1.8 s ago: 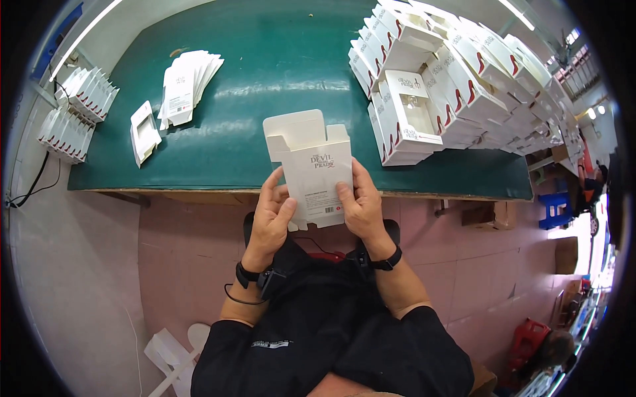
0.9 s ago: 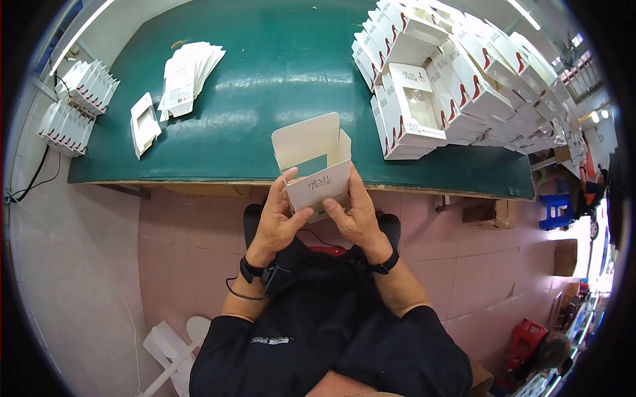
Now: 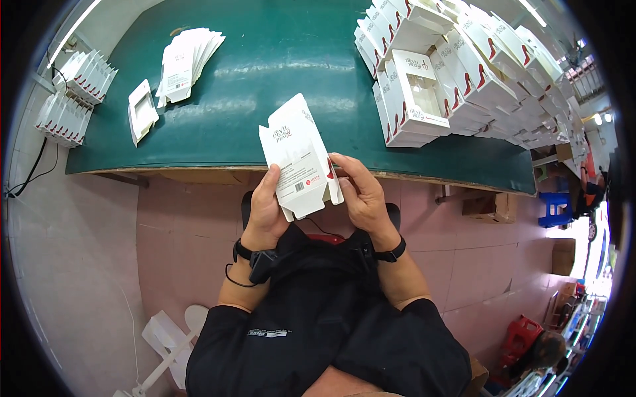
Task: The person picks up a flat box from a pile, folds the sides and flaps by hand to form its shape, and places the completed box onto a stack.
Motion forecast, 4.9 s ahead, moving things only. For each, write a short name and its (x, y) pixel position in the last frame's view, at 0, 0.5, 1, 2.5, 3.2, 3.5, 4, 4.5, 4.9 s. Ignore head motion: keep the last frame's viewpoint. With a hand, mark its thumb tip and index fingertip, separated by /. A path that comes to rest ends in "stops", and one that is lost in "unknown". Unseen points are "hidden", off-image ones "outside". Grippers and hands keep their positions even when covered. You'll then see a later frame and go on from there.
white windowed cardboard box: (299, 161) (282, 151) (295, 151) (325, 184) (327, 186) (328, 188) (329, 195) (328, 197) (329, 201)
left hand: (272, 164)/(298, 155) (259, 166)/(290, 146) (286, 174)/(308, 156) (309, 187)/(289, 148) (308, 201)/(288, 150) (310, 207)/(291, 155) stops
right hand: (337, 183)/(333, 156) (301, 214)/(316, 157) (314, 192)/(328, 155) (339, 192)/(343, 156) (342, 191)/(358, 149) (344, 190)/(356, 158) (344, 193)/(356, 166) (355, 188)/(364, 167) (357, 187)/(365, 167)

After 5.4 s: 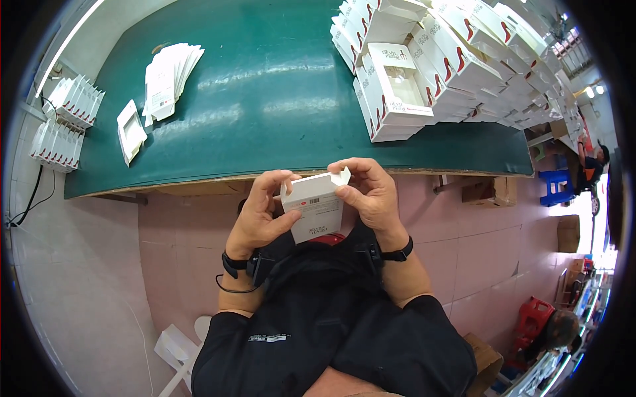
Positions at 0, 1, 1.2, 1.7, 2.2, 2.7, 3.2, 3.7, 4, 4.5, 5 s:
white windowed cardboard box: (314, 206) (320, 212) (316, 211) (310, 207) (313, 213) (314, 212) (311, 217) (319, 206) (317, 205) (318, 204) (326, 196)
left hand: (300, 218)/(289, 174) (294, 205)/(298, 184) (291, 203)/(293, 182) (286, 199)/(284, 177) (286, 193)/(285, 171) (290, 195)/(289, 180) (290, 200)/(287, 185) (307, 205)/(301, 190) (306, 210)/(300, 193) (307, 208)/(300, 190) (305, 210)/(301, 175)
right hand: (338, 189)/(341, 167) (328, 188)/(325, 182) (325, 190)/(321, 176) (322, 193)/(322, 169) (318, 195)/(319, 179) (315, 198)/(317, 184) (315, 201)/(318, 188) (328, 202)/(335, 187) (326, 205)/(332, 190) (328, 202)/(334, 184) (340, 200)/(346, 168)

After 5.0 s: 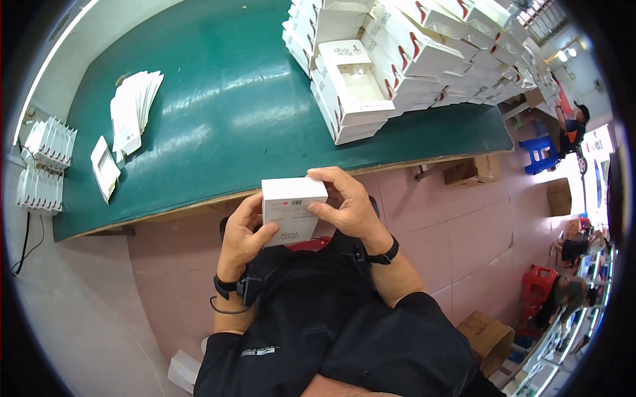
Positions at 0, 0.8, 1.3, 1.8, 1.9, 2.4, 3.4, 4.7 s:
white windowed cardboard box: (293, 209) (359, 77) (359, 77) (360, 67) stops
left hand: (277, 225)/(269, 191) (232, 201)/(224, 185) (235, 197)/(229, 184) (229, 194)/(224, 182) (227, 193)/(223, 181) (226, 190)/(222, 179) (227, 192)/(224, 182) (126, 165)/(104, 170)
right hand: (309, 211)/(310, 178) (392, 124)/(405, 107) (386, 123)/(391, 99) (376, 114)/(391, 91) (374, 112)/(390, 89) (363, 138)/(381, 121) (319, 159)/(323, 145) unknown

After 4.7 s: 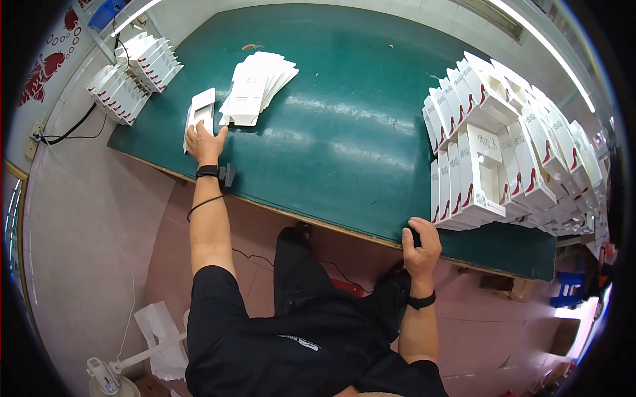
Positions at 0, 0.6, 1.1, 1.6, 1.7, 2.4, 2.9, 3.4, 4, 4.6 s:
white windowed cardboard box: (201, 114) (197, 107) (199, 120) (329, 211) (338, 232) (380, 241) (383, 252) (381, 255) (388, 263) (389, 267)
left hand: (223, 130)/(199, 121) (195, 128)/(184, 128) (183, 150)/(196, 143) (288, 213)/(293, 200) (303, 224)/(308, 208) (327, 231)/(344, 204) (350, 249)/(357, 212) (345, 245)/(355, 214) (366, 254)/(359, 221) (359, 250)/(348, 213)

